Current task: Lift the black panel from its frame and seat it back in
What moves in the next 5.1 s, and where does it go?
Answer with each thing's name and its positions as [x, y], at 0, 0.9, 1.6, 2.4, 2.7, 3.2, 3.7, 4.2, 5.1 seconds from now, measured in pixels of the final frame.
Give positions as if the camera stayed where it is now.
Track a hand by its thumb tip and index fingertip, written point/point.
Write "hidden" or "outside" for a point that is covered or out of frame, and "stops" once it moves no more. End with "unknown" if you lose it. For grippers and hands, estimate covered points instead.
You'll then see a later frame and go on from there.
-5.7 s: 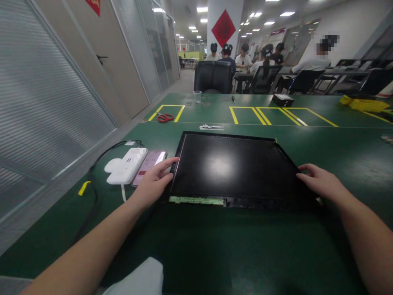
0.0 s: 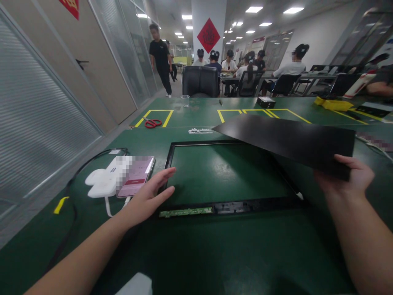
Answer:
black glossy display panel: [298, 143] [208, 157] [218, 166] [220, 168] stops
left hand: [173, 187]/[176, 169] [139, 167]/[147, 151] [164, 184]/[159, 166] [170, 186]/[164, 169] [172, 186]/[167, 171] [175, 186]/[171, 171] [177, 187]/[173, 171] stops

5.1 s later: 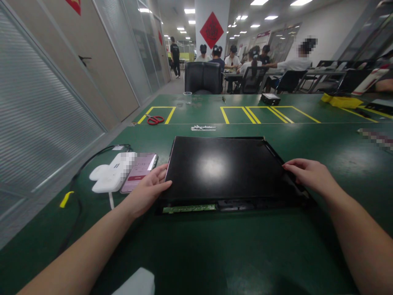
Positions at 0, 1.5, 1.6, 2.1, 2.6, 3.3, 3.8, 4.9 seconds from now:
left hand: [178, 181]/[177, 165] [175, 187]/[177, 169] [174, 187]/[177, 169] [175, 186]/[178, 171] [176, 187]/[177, 172] [174, 202]/[183, 189] [173, 201]/[184, 193] [171, 184]/[174, 172]

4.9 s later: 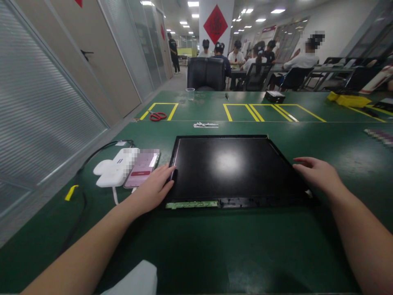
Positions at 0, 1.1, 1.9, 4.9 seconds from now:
black glossy display panel: [229, 166] [229, 163] [229, 161] [338, 149]
left hand: [173, 180]/[176, 169] [176, 171]/[170, 158] [182, 178]/[184, 163] [185, 213]/[194, 181]
right hand: [294, 164]/[292, 164] [289, 168]/[289, 167] [291, 168]/[290, 167] [352, 163]/[361, 161]

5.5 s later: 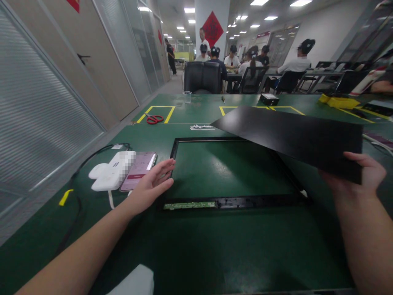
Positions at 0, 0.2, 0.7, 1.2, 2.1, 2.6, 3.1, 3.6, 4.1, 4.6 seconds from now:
black glossy display panel: [301, 139] [264, 143] [220, 159] [218, 161] [224, 164] [227, 165] stops
left hand: [173, 178]/[174, 160] [163, 163]/[169, 156] [165, 173]/[166, 162] [170, 176]/[165, 157] [176, 176]/[174, 161] [177, 176]/[176, 166] [177, 178]/[176, 167] [178, 182]/[174, 171] [170, 174]/[175, 174] [170, 174]/[174, 175]
right hand: [340, 155]/[347, 150] [329, 154]/[329, 150] [290, 161]/[283, 158] [285, 162]/[284, 157] [289, 160]/[287, 158] [286, 159]/[284, 160] [286, 158]/[283, 162] stops

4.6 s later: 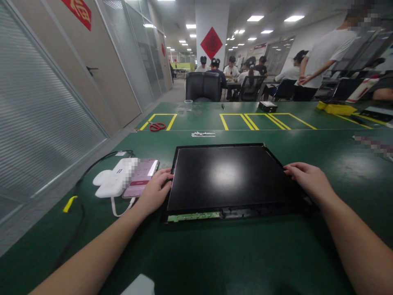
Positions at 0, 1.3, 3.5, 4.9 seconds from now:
black glossy display panel: [227, 175] [229, 176] [235, 184] [235, 184]
left hand: [172, 181]/[176, 182] [172, 181]/[177, 180] [224, 142]/[221, 141] [205, 171]/[211, 168]
right hand: [286, 166]/[284, 170] [286, 169]/[282, 172] [207, 182]/[205, 180] [229, 180]/[230, 176]

